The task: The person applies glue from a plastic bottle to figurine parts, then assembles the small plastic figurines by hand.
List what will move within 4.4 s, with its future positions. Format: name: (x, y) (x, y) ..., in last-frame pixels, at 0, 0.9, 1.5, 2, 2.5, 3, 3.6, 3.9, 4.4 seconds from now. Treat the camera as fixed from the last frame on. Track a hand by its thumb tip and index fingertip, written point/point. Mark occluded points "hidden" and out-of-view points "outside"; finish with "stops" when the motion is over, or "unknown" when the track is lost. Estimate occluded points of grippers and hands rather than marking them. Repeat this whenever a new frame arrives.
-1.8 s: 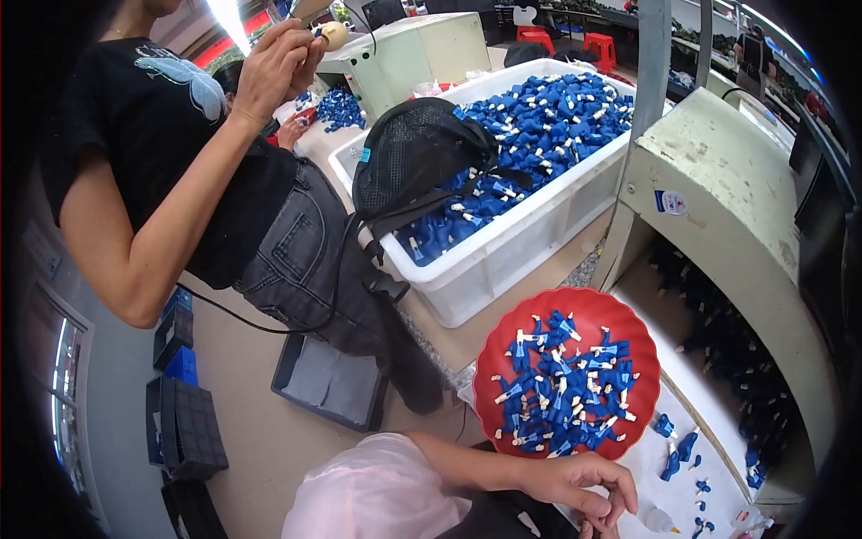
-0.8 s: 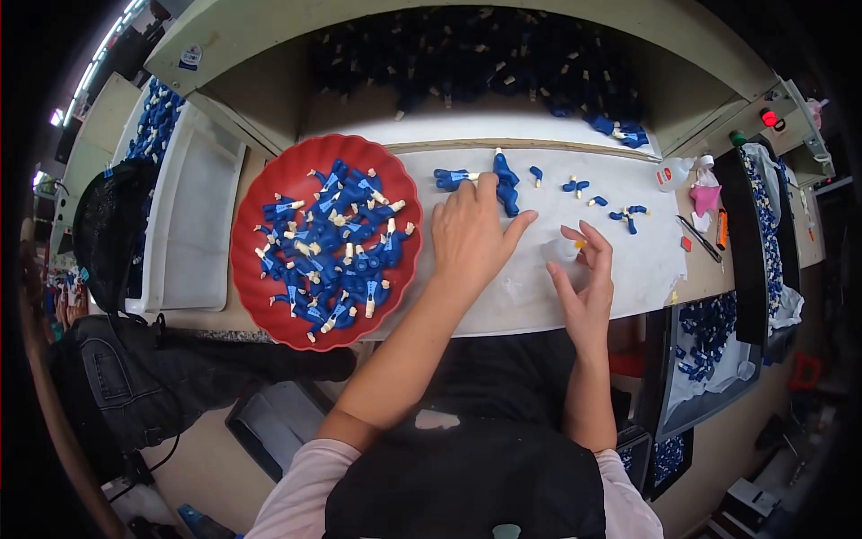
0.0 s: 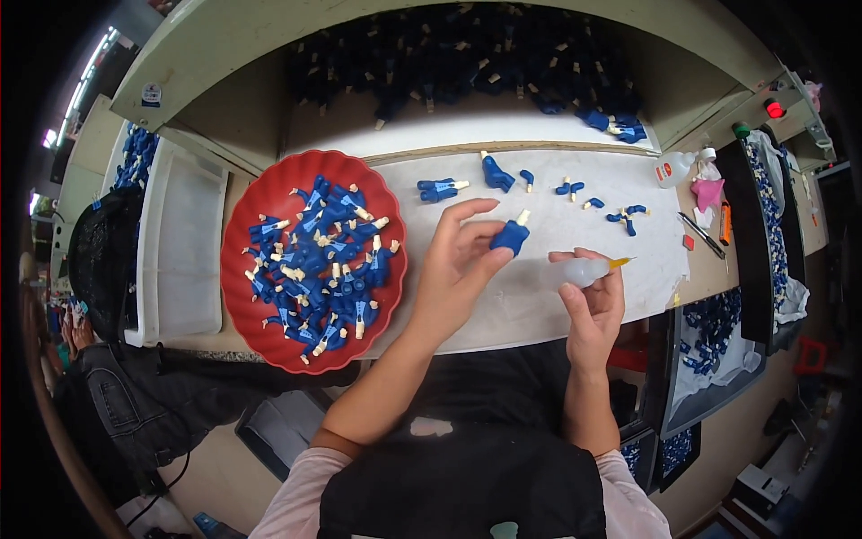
plastic glue bottle with yellow nozzle: (583, 271) (568, 277) (564, 239) (566, 254) (569, 271) (603, 299) (643, 304) (588, 338) (573, 334)
blue figurine body with cream neck: (510, 237) (483, 270) (480, 266) (470, 271) (476, 267) (495, 258) (511, 288) stops
left hand: (507, 250)/(494, 207) (492, 287)/(491, 237) (514, 279)/(508, 242) (491, 278)/(493, 247) (486, 269)/(493, 236) (484, 255)/(484, 212) (489, 289)/(512, 255) stops
right hand: (561, 286)/(578, 254) (568, 294)/(573, 248) (566, 258)/(571, 228) (553, 246)/(562, 221) (566, 278)/(573, 244) (605, 308)/(613, 256) (644, 321)/(664, 291) (556, 364)/(616, 329) (536, 357)/(598, 326)

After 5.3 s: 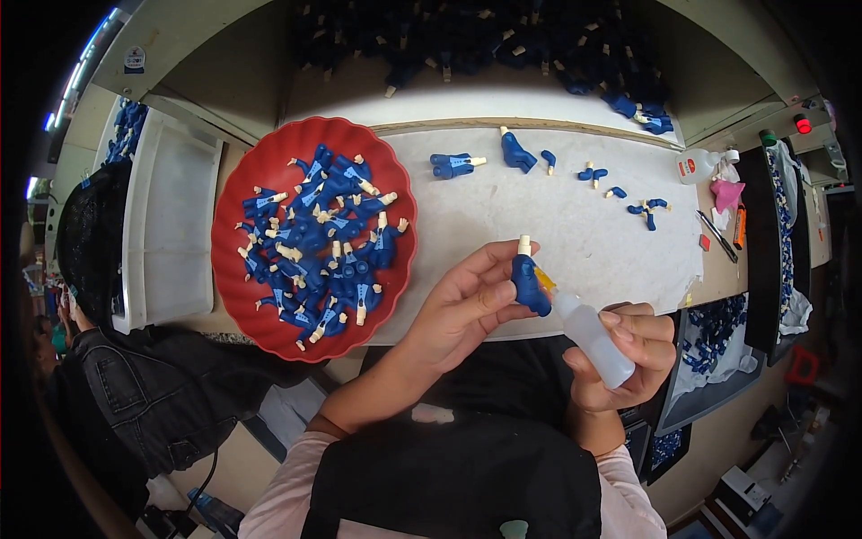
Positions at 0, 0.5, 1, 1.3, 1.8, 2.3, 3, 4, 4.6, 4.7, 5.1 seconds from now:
right hand: (549, 356)/(619, 334) (546, 356)/(616, 334) (544, 357)/(614, 337) (543, 356)/(612, 335) (544, 356)/(614, 336) (541, 356)/(607, 336) (546, 361)/(604, 336) (547, 357)/(605, 332) (548, 360)/(606, 335) (550, 359)/(607, 333) (567, 352)/(632, 329)

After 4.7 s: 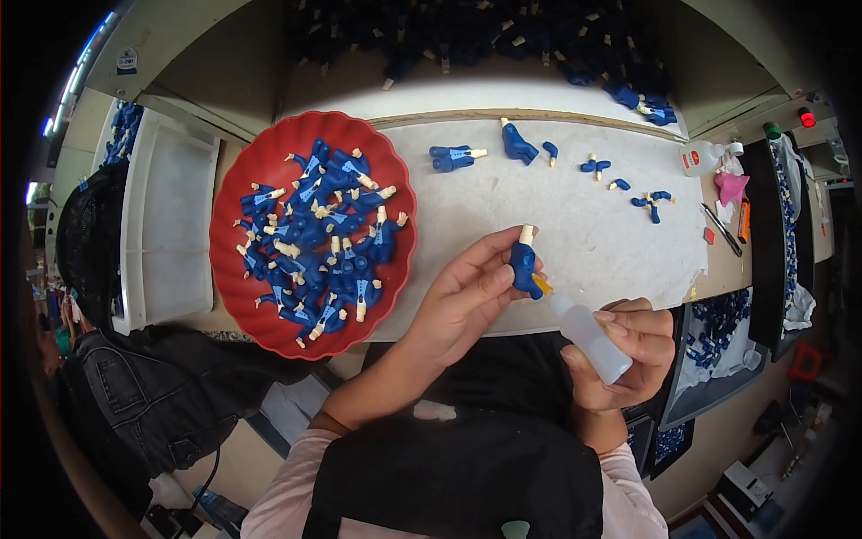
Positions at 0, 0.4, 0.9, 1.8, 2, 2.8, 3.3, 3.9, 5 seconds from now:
plastic glue bottle with yellow nozzle: (590, 340) (609, 330) (610, 334) (687, 250) (682, 235) (571, 151) (619, 290) (611, 310) (590, 334)
blue figurine body with cream neck: (524, 265) (522, 270) (525, 271) (505, 270) (505, 268) (504, 265) (525, 278) (527, 284) (528, 287)
small blue figurine arm: (551, 150) (551, 150) (551, 150) (551, 150) (551, 150) (554, 154) (553, 269) (539, 282) (537, 286)
left hand: (508, 270)/(528, 230) (503, 273)/(522, 233) (504, 276)/(522, 233) (487, 273)/(509, 233) (487, 271)/(507, 231) (484, 271)/(505, 229) (506, 283)/(527, 243) (514, 287)/(532, 250) (516, 296)/(531, 257)
right hand: (554, 356)/(612, 329) (571, 349)/(637, 326) (577, 350)/(636, 327) (672, 253)/(688, 240) (664, 226)/(676, 223) (565, 159)/(570, 142) (564, 279)/(566, 262) (551, 292)/(557, 276) (551, 296)/(551, 282)

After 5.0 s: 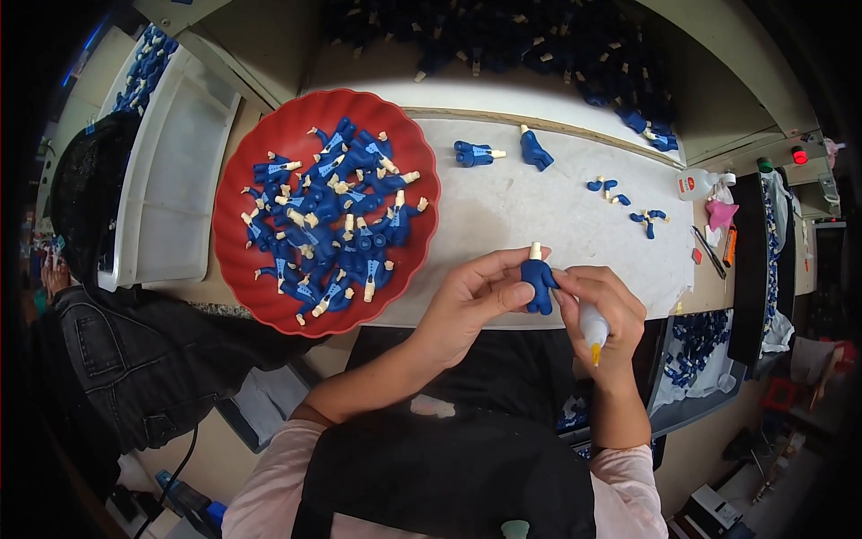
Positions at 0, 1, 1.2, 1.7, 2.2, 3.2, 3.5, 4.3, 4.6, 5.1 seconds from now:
plastic glue bottle with yellow nozzle: (593, 327) (539, 364) (545, 368) (537, 380) hidden (578, 358) (574, 344) (556, 365) stops
blue figurine body with cream neck: (536, 282) (520, 284) (519, 285) (523, 294) (519, 293) (457, 254) (417, 231) (518, 293) stops
small blue figurine arm: (550, 278) (527, 291) (518, 297) (517, 303) (513, 303) (426, 267) (389, 245) (510, 299) stops
left hand: (525, 287)/(539, 255) (513, 282)/(533, 259) (505, 279)/(532, 257) (501, 287)/(532, 271) (501, 285)/(530, 271) (420, 241)/(452, 215) (379, 224)/(405, 195) (495, 281)/(523, 262) stops
right hand: (557, 292)/(561, 276) (538, 315)/(540, 296) (530, 320)/(539, 305) (525, 330)/(533, 319) unknown

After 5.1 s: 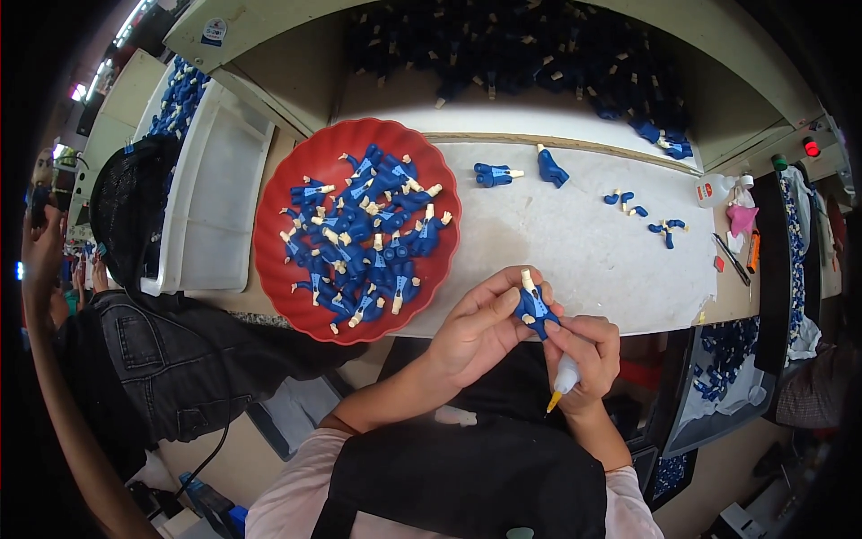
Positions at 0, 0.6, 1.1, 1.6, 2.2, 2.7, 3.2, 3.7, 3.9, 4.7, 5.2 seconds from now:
plastic glue bottle with yellow nozzle: (566, 375) (562, 379) (559, 382) (567, 370) (599, 340) (632, 335) (630, 330) (603, 375) (595, 368) (591, 364) (590, 362)
left hand: (510, 292)/(539, 277) (512, 291)/(546, 278) (516, 294)/(542, 278) (520, 284)/(551, 270) (514, 288)/(538, 269) (525, 298)/(550, 284) (531, 301)/(547, 290) (522, 294)/(546, 281) stops
right hand: (541, 330)/(551, 326) (540, 333)/(551, 327) (541, 340)/(549, 330) (549, 332)/(556, 320) (580, 354)/(605, 319) (614, 359)/(649, 331) (625, 347)/(652, 325) (564, 386)/(623, 370) (556, 375)/(613, 361) (556, 377)/(606, 355) (556, 374)/(604, 354)

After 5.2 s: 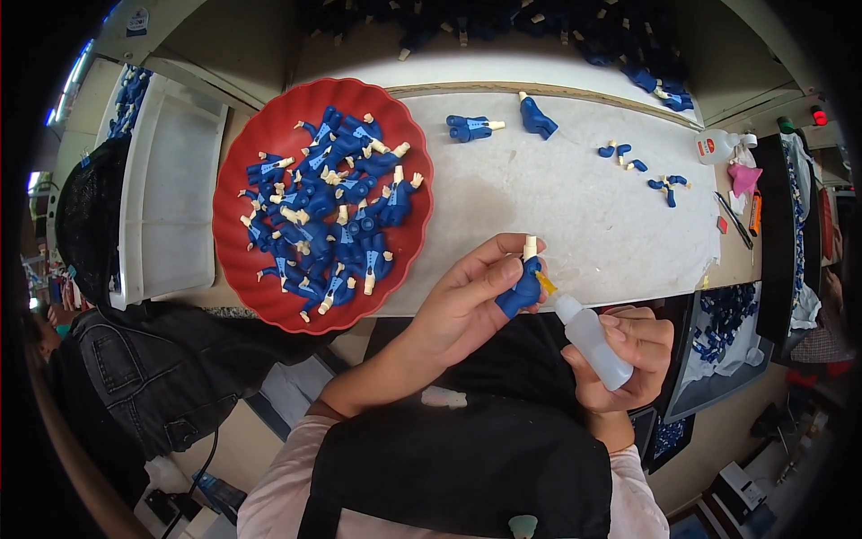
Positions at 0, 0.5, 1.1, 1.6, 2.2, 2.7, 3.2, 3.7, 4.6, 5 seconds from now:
plastic glue bottle with yellow nozzle: (593, 342) (594, 345) (589, 340) (584, 341) (590, 340) (643, 323) (629, 158) (639, 216) (607, 233) (701, 204)
blue figurine body with cream neck: (523, 283) (522, 281) (521, 279) (518, 271) (521, 276) (514, 267) (510, 263) (525, 262) stops
small blue figurine arm: (605, 151) (605, 151) (605, 151) (605, 151) (605, 151) (605, 151) (607, 173) (609, 201) (565, 213) (564, 237)
left hand: (512, 261)/(535, 245) (511, 260)/(535, 243) (509, 264)/(526, 238) (509, 265)/(520, 238) (511, 266)/(524, 239) (499, 257)/(516, 231) (488, 249)/(507, 228) (505, 246)/(528, 222) (502, 247)/(522, 228) (501, 247)/(521, 229)
right hand: (554, 355)/(609, 333) (555, 358)/(609, 334) (552, 349)/(607, 333) (549, 349)/(600, 331) (550, 348)/(609, 329) (608, 327)/(662, 308) (622, 164)/(621, 146) (622, 210)/(607, 209) (586, 224)/(591, 211) (683, 194)/(689, 190)

